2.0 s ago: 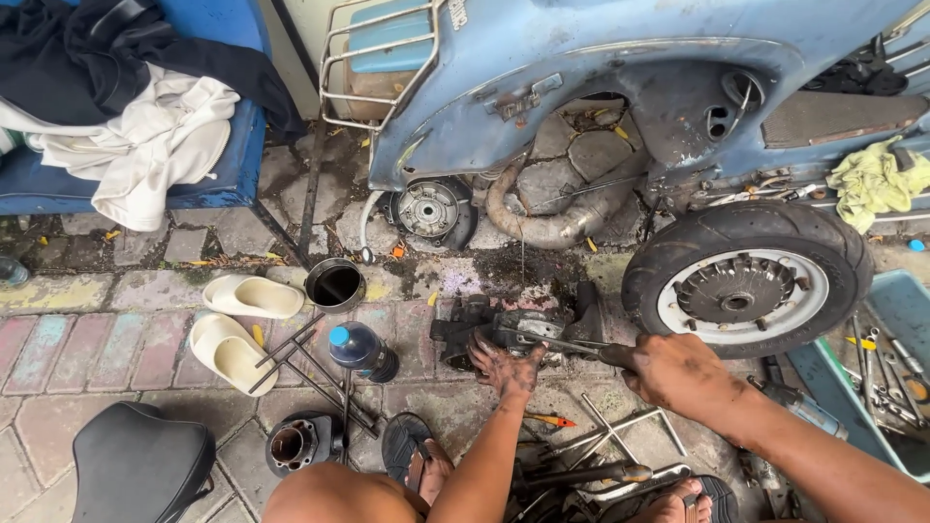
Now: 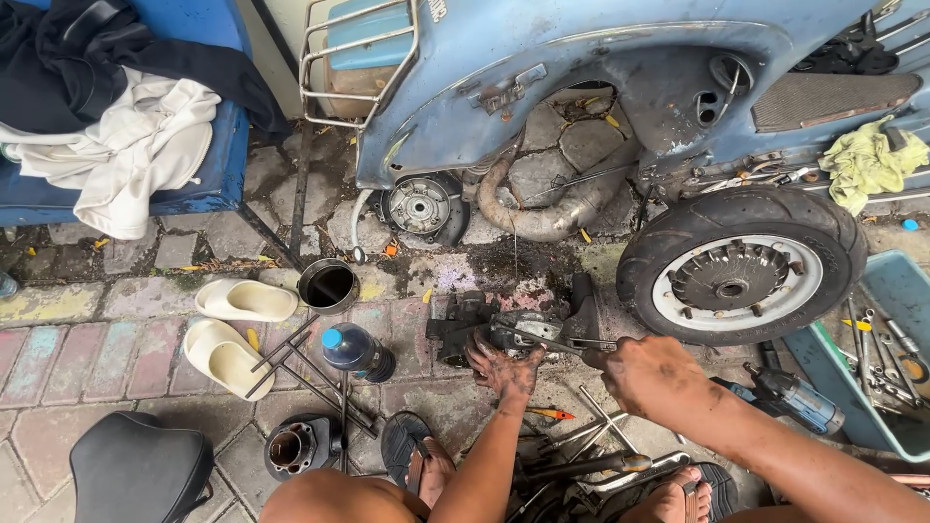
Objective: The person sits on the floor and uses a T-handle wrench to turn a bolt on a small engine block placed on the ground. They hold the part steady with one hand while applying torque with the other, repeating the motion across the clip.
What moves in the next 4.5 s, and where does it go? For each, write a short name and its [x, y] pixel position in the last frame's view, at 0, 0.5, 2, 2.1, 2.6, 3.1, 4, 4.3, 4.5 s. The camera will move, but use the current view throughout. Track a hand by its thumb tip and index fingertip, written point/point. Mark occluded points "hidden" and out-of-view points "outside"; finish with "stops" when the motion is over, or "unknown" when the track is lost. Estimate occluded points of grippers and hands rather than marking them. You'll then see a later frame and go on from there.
long metal T-handle wrench: [567, 349] [571, 354] [559, 343] [540, 342] [541, 343] [533, 341] [542, 331] [544, 330] [551, 333]
left hand: [538, 342]/[481, 340] [528, 338]/[484, 340] [547, 344]/[475, 336] [547, 344]/[475, 337] [545, 354]/[475, 342] [531, 338]/[464, 346] [531, 323]/[466, 339] [541, 339]/[478, 346] [535, 336]/[483, 347]
right hand: [618, 363]/[632, 386] [629, 378]/[641, 405] [605, 357]/[623, 373] [586, 350]/[605, 367] [576, 352]/[598, 371] [567, 353]/[594, 378] [576, 322]/[592, 332] [579, 334]/[598, 343] [589, 350]/[613, 351]

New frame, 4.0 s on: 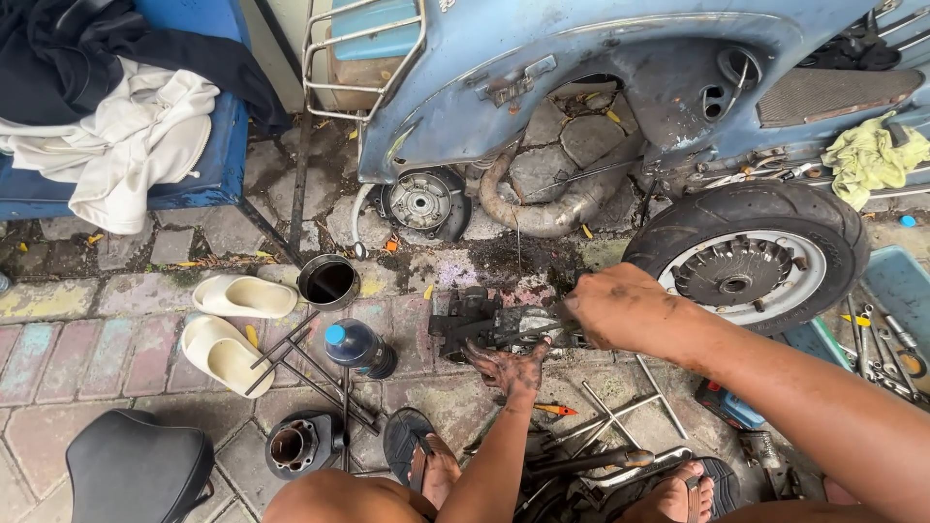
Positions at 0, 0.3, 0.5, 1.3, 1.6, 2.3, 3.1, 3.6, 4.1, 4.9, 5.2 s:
long metal T-handle wrench: [549, 328] [550, 327] [557, 331] [548, 339] [534, 322] [514, 320] [483, 328] [490, 329] [484, 335] [489, 327] [494, 329]
left hand: [534, 320]/[469, 337] [544, 336]/[480, 343] [538, 333]/[485, 344] [540, 336]/[495, 346] [533, 330]/[476, 346] [522, 332]/[474, 356] [484, 357]/[489, 341] [513, 345]/[491, 344] [523, 353]/[480, 356] [538, 353]/[475, 348] [530, 336]/[481, 346]
right hand: [584, 320]/[601, 330] [586, 331]/[605, 340] [596, 347]/[621, 349] [593, 355]/[609, 359] [573, 331]/[589, 341] [563, 303]/[575, 302] [527, 300]/[519, 300] [501, 299]/[511, 325] [502, 304]/[511, 334] [518, 336]/[528, 337] [527, 326]/[540, 329]

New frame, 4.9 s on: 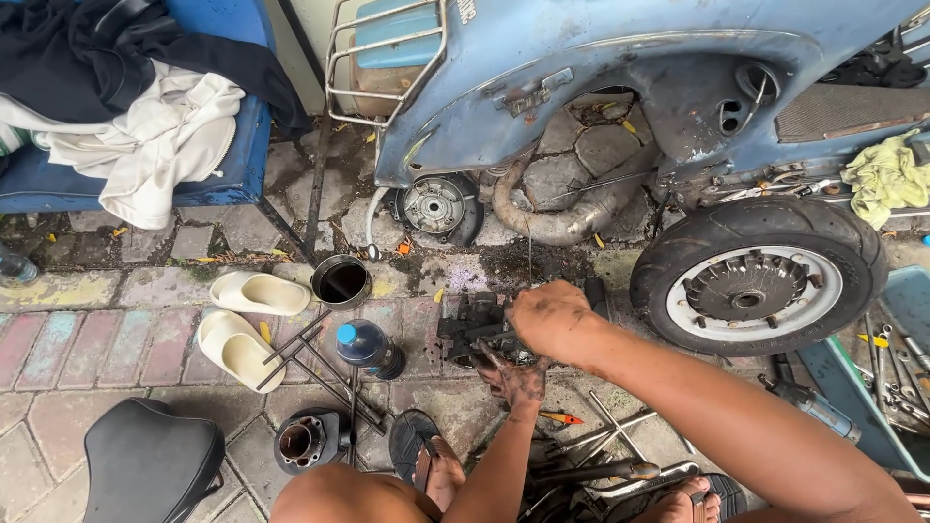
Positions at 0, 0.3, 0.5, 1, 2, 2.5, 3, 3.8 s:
long metal T-handle wrench: [497, 328] [502, 331] [505, 329] [486, 330] [500, 336] [508, 327] [520, 339] [513, 330]
left hand: [545, 358]/[483, 350] [538, 341]/[489, 349] [536, 349]/[490, 342] [530, 343]/[485, 358] [536, 350]/[486, 347] [549, 355]/[484, 355] [548, 343]/[494, 345] [480, 364]/[493, 355]
right hand: [525, 338]/[535, 339] [535, 328]/[547, 332] [541, 325]/[554, 331] [552, 311]/[560, 303] [539, 340]/[554, 343] [572, 311]/[588, 311] [559, 331]/[584, 352] [582, 302]/[530, 312]

